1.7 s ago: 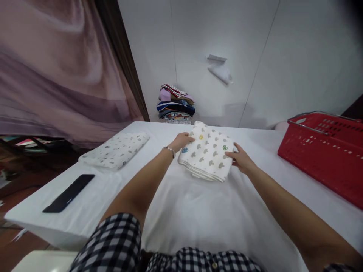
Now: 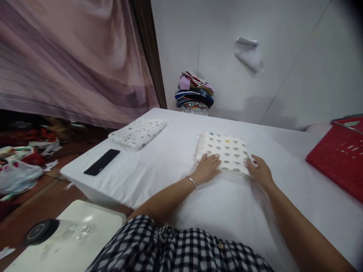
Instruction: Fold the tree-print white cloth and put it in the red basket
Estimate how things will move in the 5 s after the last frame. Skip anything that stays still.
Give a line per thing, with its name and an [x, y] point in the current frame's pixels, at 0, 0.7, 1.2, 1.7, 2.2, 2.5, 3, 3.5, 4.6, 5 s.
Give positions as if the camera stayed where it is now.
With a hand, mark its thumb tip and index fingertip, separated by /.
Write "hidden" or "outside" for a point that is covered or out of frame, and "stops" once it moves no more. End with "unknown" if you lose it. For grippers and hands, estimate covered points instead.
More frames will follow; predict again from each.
left hand: [219, 171]/[221, 163] [196, 162]/[198, 156] [201, 161]/[200, 155] [203, 159]/[199, 161] [200, 158]/[199, 162] stops
right hand: [246, 163]/[249, 157] [205, 164]/[204, 160] [207, 157]/[205, 155] [209, 156]/[208, 152] [211, 157]/[207, 152] [206, 163]/[202, 159] [218, 161]/[218, 153] [230, 157]/[232, 149] [215, 139]/[218, 134] [223, 141]/[227, 136]

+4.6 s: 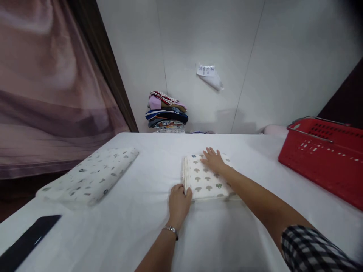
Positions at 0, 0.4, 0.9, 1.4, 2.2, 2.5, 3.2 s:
tree-print white cloth: [209, 176] [211, 176] [210, 175] [211, 176] [232, 180] stops
left hand: [188, 189]/[189, 196] [188, 189]/[189, 196] [189, 189]/[189, 195] [188, 188]/[189, 195] [210, 200]/[203, 213] [207, 198]/[206, 200] [210, 203]/[210, 191]
right hand: [200, 160]/[203, 153] [210, 159]/[211, 153] [212, 171]/[212, 163] [214, 182]/[213, 173] [243, 170]/[247, 162] [236, 167]/[237, 159] [202, 175]/[200, 166]

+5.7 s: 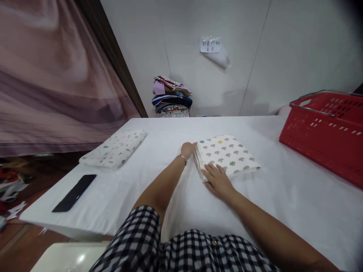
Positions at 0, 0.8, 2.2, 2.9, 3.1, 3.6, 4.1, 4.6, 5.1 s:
left hand: [198, 143]/[195, 149] [204, 154]/[199, 156] [200, 153]/[197, 151] [202, 161]/[199, 155] [203, 162]/[200, 155] [203, 168]/[199, 161] [205, 178]/[202, 168] [204, 179]/[203, 167] [206, 173]/[203, 168]
right hand: [207, 181]/[201, 171] [207, 181]/[202, 170] [210, 180]/[203, 170] [209, 180]/[205, 170] [210, 180]/[206, 172] [211, 178]/[206, 173] [211, 178]/[210, 180] [210, 178]/[208, 182] [212, 181]/[208, 183]

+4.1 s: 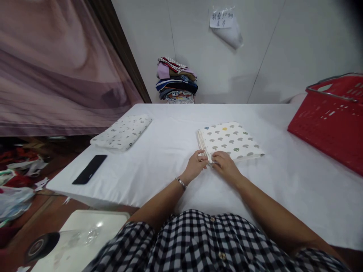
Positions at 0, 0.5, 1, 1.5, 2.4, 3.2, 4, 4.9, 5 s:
tree-print white cloth: [229, 141] [228, 141] [229, 141] [229, 141] [229, 142] [227, 143] [223, 145] stops
left hand: [208, 162]/[205, 153] [207, 162]/[206, 151] [209, 157]/[206, 153] [208, 147]/[203, 141] [202, 135]/[199, 135] [211, 137]/[206, 131] [211, 138]/[206, 131] [209, 138]/[205, 130] [207, 140]/[201, 132]
right hand: [214, 162]/[212, 163] [213, 162]/[211, 165] [214, 164]/[211, 166] [214, 165]/[210, 167] [214, 165]/[209, 167] [223, 151]/[218, 149] [226, 130]/[229, 123] unknown

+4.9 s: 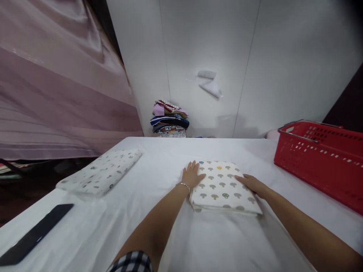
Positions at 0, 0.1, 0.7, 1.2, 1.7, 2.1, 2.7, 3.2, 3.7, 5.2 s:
tree-print white cloth: [222, 185] [222, 185] [222, 187] [222, 188] [222, 191] [221, 188] [222, 192] stops
left hand: [205, 175]/[200, 165] [203, 177]/[197, 168] [200, 191]/[192, 181] [198, 193]/[190, 184] [198, 194]/[189, 184] [207, 201]/[205, 189] [206, 201]/[205, 191] [194, 193]/[192, 191] [194, 194]/[191, 195] [195, 194]/[192, 194]

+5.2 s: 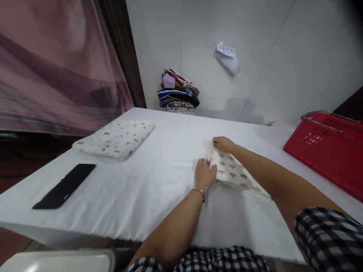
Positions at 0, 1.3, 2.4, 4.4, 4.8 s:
tree-print white cloth: [237, 167] [234, 164] [240, 165] [224, 164] [222, 161]
left hand: [213, 166]/[211, 166] [210, 167]/[211, 172] [219, 169]/[219, 163] [209, 142]/[200, 139] [206, 144]/[198, 136]
right hand: [215, 145]/[214, 145] [212, 143]/[211, 142] [275, 201]/[267, 186] [245, 147]/[242, 145] [237, 149]/[241, 143]

